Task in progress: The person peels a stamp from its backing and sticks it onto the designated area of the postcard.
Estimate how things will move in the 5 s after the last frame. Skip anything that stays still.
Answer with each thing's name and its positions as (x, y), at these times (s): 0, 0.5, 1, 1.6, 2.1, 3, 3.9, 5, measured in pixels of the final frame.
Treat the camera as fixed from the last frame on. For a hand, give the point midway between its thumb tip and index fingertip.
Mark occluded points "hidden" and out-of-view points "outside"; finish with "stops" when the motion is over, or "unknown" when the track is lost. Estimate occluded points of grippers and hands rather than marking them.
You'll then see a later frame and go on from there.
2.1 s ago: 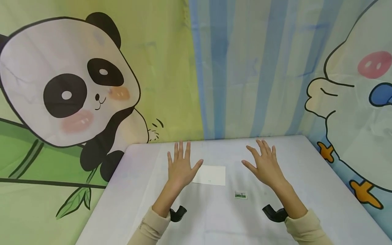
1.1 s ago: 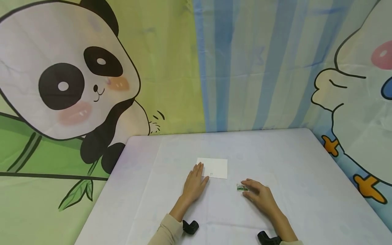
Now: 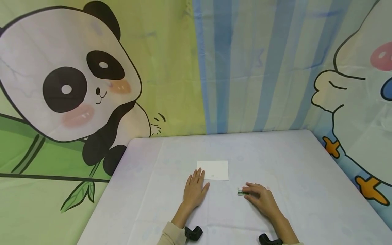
green and white stamp: (243, 192) (241, 195) (240, 194) (229, 188) (228, 187) (229, 186) (231, 185) (232, 185)
right hand: (243, 195) (241, 198) (241, 195) (233, 189) (232, 187) (233, 189) (234, 184) (229, 186)

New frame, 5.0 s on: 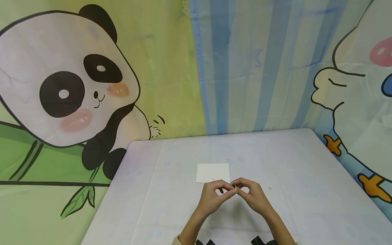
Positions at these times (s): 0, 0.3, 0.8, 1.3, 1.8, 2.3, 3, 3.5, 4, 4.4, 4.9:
green and white stamp: (233, 186) (232, 186) (230, 185) (230, 186) (230, 187) (233, 188) (232, 183) (230, 181) stops
translucent white stamp backing: hidden hidden hidden hidden (232, 187) (234, 185) (243, 178) (255, 175) (270, 188) stops
left hand: (234, 192) (233, 191) (231, 190) (231, 191) (230, 191) (232, 190) (228, 187) (225, 186) stops
right hand: (230, 187) (232, 186) (234, 189) (234, 190) (234, 189) (237, 185) (250, 176) (265, 176) (279, 188) (282, 191) (284, 193)

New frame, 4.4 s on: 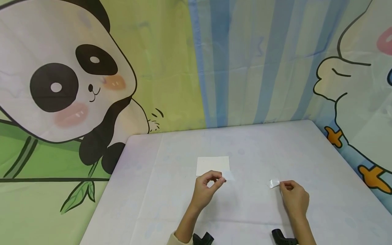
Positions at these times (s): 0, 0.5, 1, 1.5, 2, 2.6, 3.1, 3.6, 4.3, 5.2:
green and white stamp: (228, 176) (228, 176) (227, 175) (227, 176) (228, 176) (230, 178) (226, 180) (226, 178) (224, 159) (222, 159)
left hand: (223, 180) (223, 180) (222, 179) (221, 180) (223, 181) (223, 180) (220, 179) (219, 177) (218, 160) (216, 161)
right hand: (282, 185) (284, 186) (288, 185) (261, 168) (234, 175) (235, 179) (233, 181) (231, 177) (229, 157) (227, 160)

